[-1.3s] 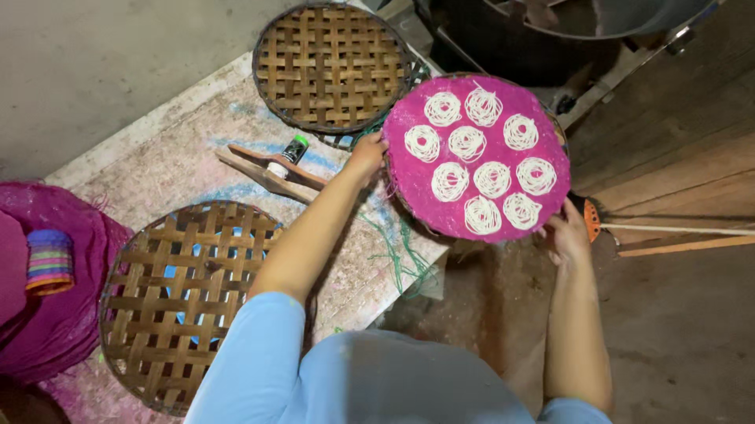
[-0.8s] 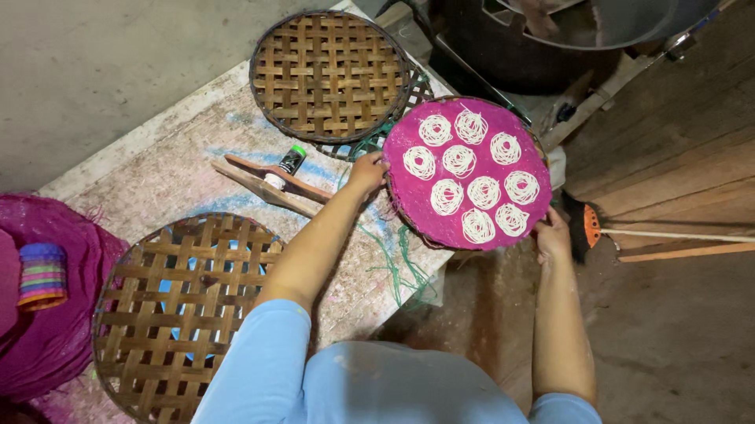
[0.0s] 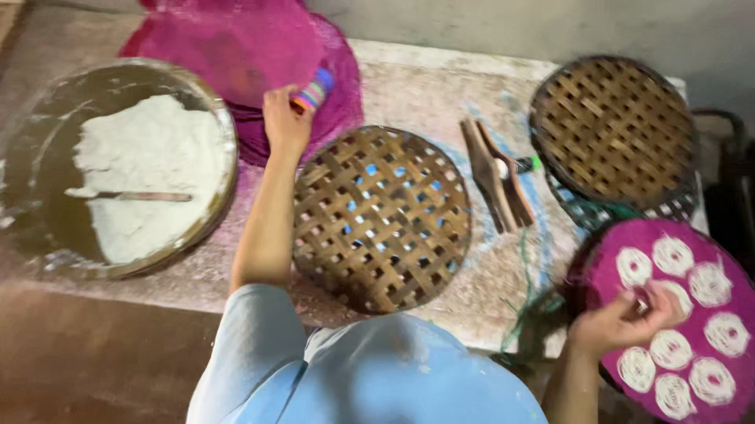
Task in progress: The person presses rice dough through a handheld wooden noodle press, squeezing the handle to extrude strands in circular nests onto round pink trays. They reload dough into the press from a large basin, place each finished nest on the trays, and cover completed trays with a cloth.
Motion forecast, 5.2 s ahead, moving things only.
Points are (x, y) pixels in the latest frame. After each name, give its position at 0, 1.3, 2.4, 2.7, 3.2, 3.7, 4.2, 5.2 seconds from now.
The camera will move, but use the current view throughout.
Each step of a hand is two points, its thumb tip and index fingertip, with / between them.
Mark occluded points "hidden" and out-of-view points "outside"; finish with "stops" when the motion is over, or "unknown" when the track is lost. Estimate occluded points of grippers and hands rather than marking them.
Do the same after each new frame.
round woven bamboo tray: (381, 219) (381, 219) (381, 219) (381, 219) (381, 219) (381, 219) (373, 213) (349, 212)
round pink liner sheet: (230, 49) (230, 49) (230, 49) (230, 49) (230, 49) (230, 49) (230, 49) (241, 23)
small orange plastic cup: (302, 105) (516, 255) (717, 250) (724, 249) outside stops
small pink plastic cup: (307, 99) hidden (706, 249) (713, 242) stops
small blue plastic cup: (311, 93) hidden (594, 301) stops
left hand: (322, 105)/(301, 78) (495, 267)/(547, 220) (572, 307)/(617, 262) (559, 287)/(589, 244) (514, 251)/(534, 211) (315, 186)/(303, 158) (294, 230)/(284, 207) (299, 229)/(300, 210)
right hand: (628, 296)/(647, 287) (524, 255)/(533, 240) (743, 251)/(746, 248) (742, 251)/(749, 250) outside (583, 258)/(595, 261) (350, 125)/(345, 110) (263, 8)/(257, 6)

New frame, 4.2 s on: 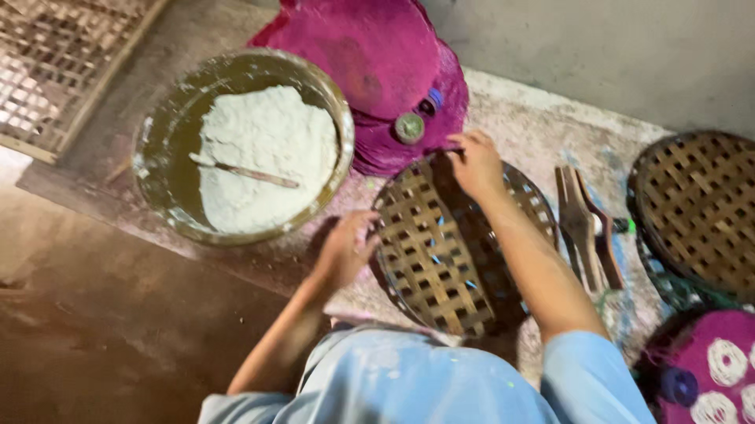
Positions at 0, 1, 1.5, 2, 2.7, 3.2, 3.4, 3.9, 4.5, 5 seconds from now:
round woven bamboo tray: (460, 244) (444, 239) (440, 330) stops
round pink liner sheet: (363, 49) (352, 27) (526, 182) (467, 242) (429, 223) stops
wooden noodle press: (586, 226) (586, 226) (586, 226) (586, 226) (591, 215) (436, 247) (424, 249) (437, 246) (449, 223) (373, 271)
left hand: (376, 241)/(372, 217) (384, 242)/(389, 225) (413, 187)/(400, 159) (400, 218)/(388, 199) (418, 210)/(411, 177) (348, 173)/(369, 192) (341, 179)/(363, 199) (345, 172)/(368, 194) (403, 215)/(422, 225) (375, 300)/(384, 287)
right hand: (453, 152)/(451, 137) (413, 32)/(409, 29) (688, 117)/(694, 115) (554, 224)/(563, 224) (591, 263)/(577, 269) (471, 269)/(476, 305) (455, 267)/(465, 300) (468, 257)/(483, 295) (479, 247)/(480, 264) (414, 324)/(436, 254)

